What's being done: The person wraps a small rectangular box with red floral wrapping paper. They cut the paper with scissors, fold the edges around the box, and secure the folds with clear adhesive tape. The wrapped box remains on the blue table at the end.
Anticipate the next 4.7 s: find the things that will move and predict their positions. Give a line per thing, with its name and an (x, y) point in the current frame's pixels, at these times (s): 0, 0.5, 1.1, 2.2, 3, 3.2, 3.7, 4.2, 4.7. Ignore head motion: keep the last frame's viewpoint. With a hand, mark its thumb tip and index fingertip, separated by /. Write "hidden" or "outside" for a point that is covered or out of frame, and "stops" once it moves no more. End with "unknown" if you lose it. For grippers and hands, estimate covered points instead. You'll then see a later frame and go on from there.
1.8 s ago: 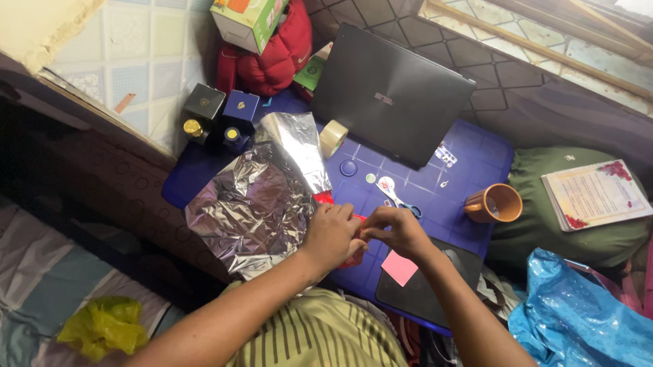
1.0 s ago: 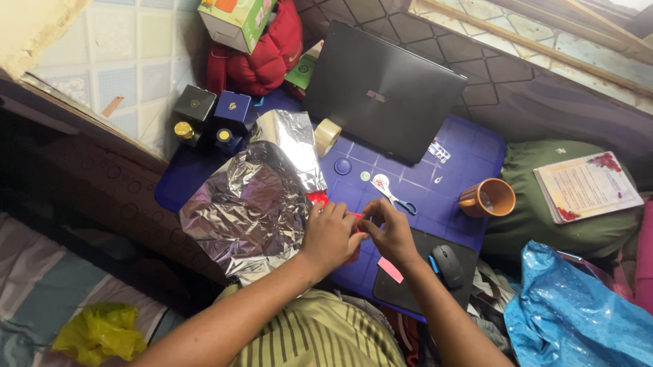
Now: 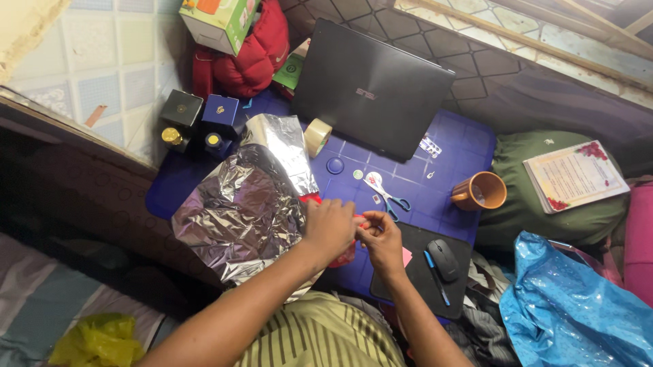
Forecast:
red floral wrapping paper with silver back: (249, 206) (250, 204) (244, 194) (246, 189) stops
small dark rectangular box: (345, 245) (344, 242) (345, 232) (333, 227) stops
roll of clear adhesive tape: (317, 137) (317, 137) (317, 137) (343, 158) (340, 181) (338, 181) (338, 190) (343, 195) (353, 198)
left hand: (362, 219)/(348, 215) (353, 217)/(351, 210) (344, 235)/(349, 221) (320, 179)/(319, 178) (341, 161)/(344, 154) (340, 157)/(340, 155) (339, 165)/(334, 159) (340, 179)/(336, 169) (343, 158)/(339, 155)
right hand: (356, 227)/(363, 216) (364, 225)/(361, 220) (364, 203)/(366, 204) (333, 186)/(336, 173) (349, 213)/(348, 200) (348, 211)/(348, 202) (334, 217)/(342, 197) (343, 209)/(349, 198) (354, 211)/(358, 206)

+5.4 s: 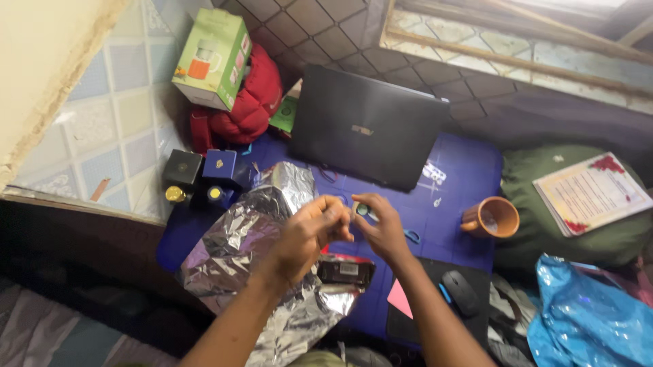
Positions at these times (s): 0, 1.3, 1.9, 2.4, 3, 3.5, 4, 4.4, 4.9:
red floral wrapping paper with silver back: (255, 250) (267, 254) (265, 261) (262, 262) (260, 264) (262, 266) (259, 262) (258, 262) (256, 257)
small dark rectangular box: (345, 270) (362, 278) hidden hidden hidden hidden hidden hidden hidden
left hand: (336, 205)/(345, 213) (381, 308)/(366, 272) (379, 282)/(368, 272) (376, 271)/(364, 271) (364, 265)/(356, 259) (361, 265)/(354, 255) (360, 260)/(348, 243) (359, 263)/(346, 240) (361, 261)/(357, 253)
right hand: (355, 219)/(354, 201) (405, 266)/(401, 268) (387, 286)/(394, 258) (389, 281)/(392, 254) (368, 266)/(386, 244) (371, 260)/(383, 244) (368, 258)/(368, 258) (362, 256)/(364, 255) (368, 253)/(371, 247)

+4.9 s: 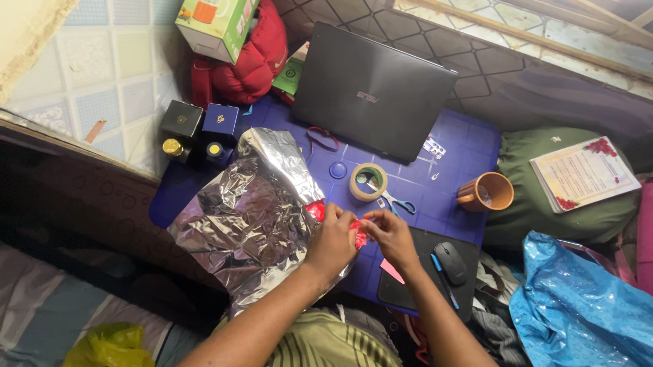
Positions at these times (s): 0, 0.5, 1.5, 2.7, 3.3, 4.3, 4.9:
red floral wrapping paper with silver back: (251, 220) (252, 221) (256, 228) (278, 255) (260, 219) (335, 162) (338, 156)
left hand: (357, 229)/(353, 222) (357, 231)/(357, 220) (328, 291)/(335, 282) (246, 333)/(283, 285) (210, 194)/(230, 192) (363, 265)/(360, 259) (348, 269)/(364, 229)
right hand: (363, 223)/(366, 218) (372, 228)/(366, 221) (358, 259)/(352, 246) (358, 271)/(361, 262) (354, 242)/(353, 237) (367, 234)/(365, 236) (369, 224)/(366, 228)

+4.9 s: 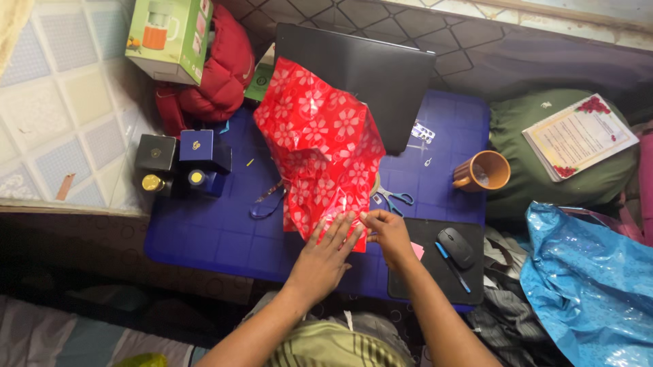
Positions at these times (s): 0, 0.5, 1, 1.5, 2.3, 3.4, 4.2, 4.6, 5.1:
red floral wrapping paper with silver back: (321, 153) (320, 161) (318, 158) (318, 157) (300, 156) (291, 166) (293, 155) stops
blue-handled scissors: (388, 196) (388, 196) (394, 197) (393, 197) (418, 208) (396, 214) (409, 230) (406, 224) (404, 210)
left hand: (349, 267)/(358, 225) (344, 249)/(361, 214) (346, 256)/(356, 218) (347, 236)/(384, 226) (346, 198)/(352, 195) (342, 191)/(350, 188) (348, 176)/(352, 174) (350, 173)/(352, 171) (349, 171)/(350, 169)
right hand: (365, 216)/(363, 220) (370, 217)/(365, 219) (394, 209)/(398, 197) (393, 211)/(399, 207) (421, 235)/(426, 231) (415, 227)/(407, 227) (418, 252)/(406, 239) (423, 254)/(399, 235) (427, 235)/(400, 224)

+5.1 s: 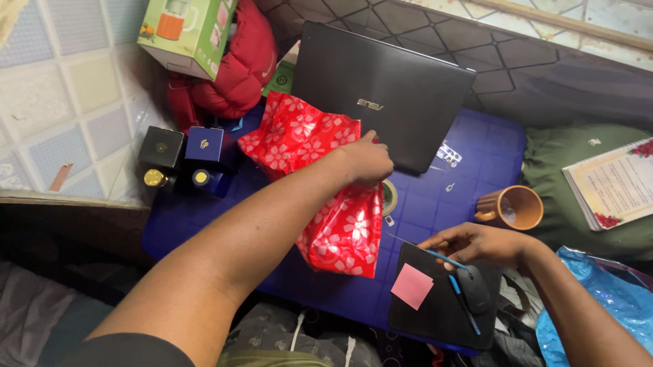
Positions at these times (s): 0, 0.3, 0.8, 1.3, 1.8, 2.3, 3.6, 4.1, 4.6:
red floral wrapping paper with silver back: (311, 163) (312, 160) (310, 159) (313, 155) (313, 155) (313, 153) (312, 156) (312, 156) (319, 187)
blue-handled scissors: (428, 252) (422, 252) (413, 243) (408, 237) (405, 235) (399, 232) (372, 232) stops
left hand: (370, 184)/(372, 182) (372, 184)/(372, 178) (370, 183)/(370, 177) (370, 180)/(372, 173) (370, 178)/(371, 171) (368, 177)/(370, 171) (365, 175)/(365, 168) (365, 173)/(365, 164) (359, 162)/(374, 146)
right hand: (448, 270)/(418, 252) (440, 269)/(412, 253) (436, 254)/(405, 244) (432, 242)/(404, 236) (428, 241)/(403, 236) (423, 238)/(397, 234) (392, 236)/(383, 235) (385, 233)/(372, 229) (387, 234)/(376, 231)

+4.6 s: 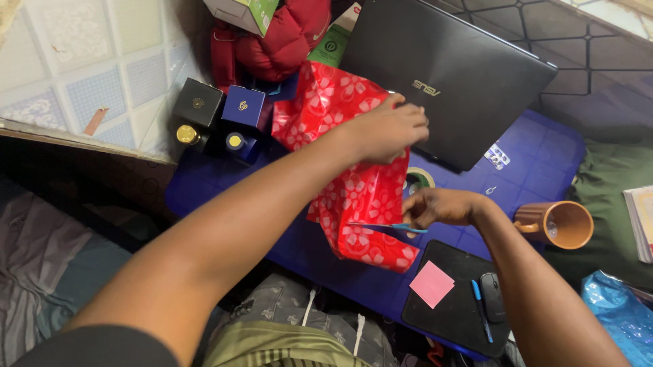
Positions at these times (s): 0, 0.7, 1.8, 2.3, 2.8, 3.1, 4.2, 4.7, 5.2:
red floral wrapping paper with silver back: (352, 173) (360, 155) (367, 171) (363, 170) (364, 169) (363, 167) (364, 166) (377, 151) (387, 144)
blue-handled scissors: (393, 227) (429, 222) (318, 276) (324, 268) (323, 266) (328, 261) (330, 252) (307, 301) (417, 251)
left hand: (401, 154)/(421, 138) (362, 216)/(361, 213) (346, 209)/(346, 214) (348, 223)/(345, 226) (347, 221)/(341, 225) (345, 220)/(343, 227) (344, 214)/(345, 218) (360, 201)/(358, 213) (383, 215)/(371, 216)
right hand: (413, 233)/(401, 228) (446, 240)/(439, 222) (309, 291)/(313, 273) (317, 278)/(319, 262) (310, 275)/(316, 262) (318, 276)/(318, 260) (324, 266)/(314, 253) (294, 336)/(293, 316) (433, 266)/(426, 265)

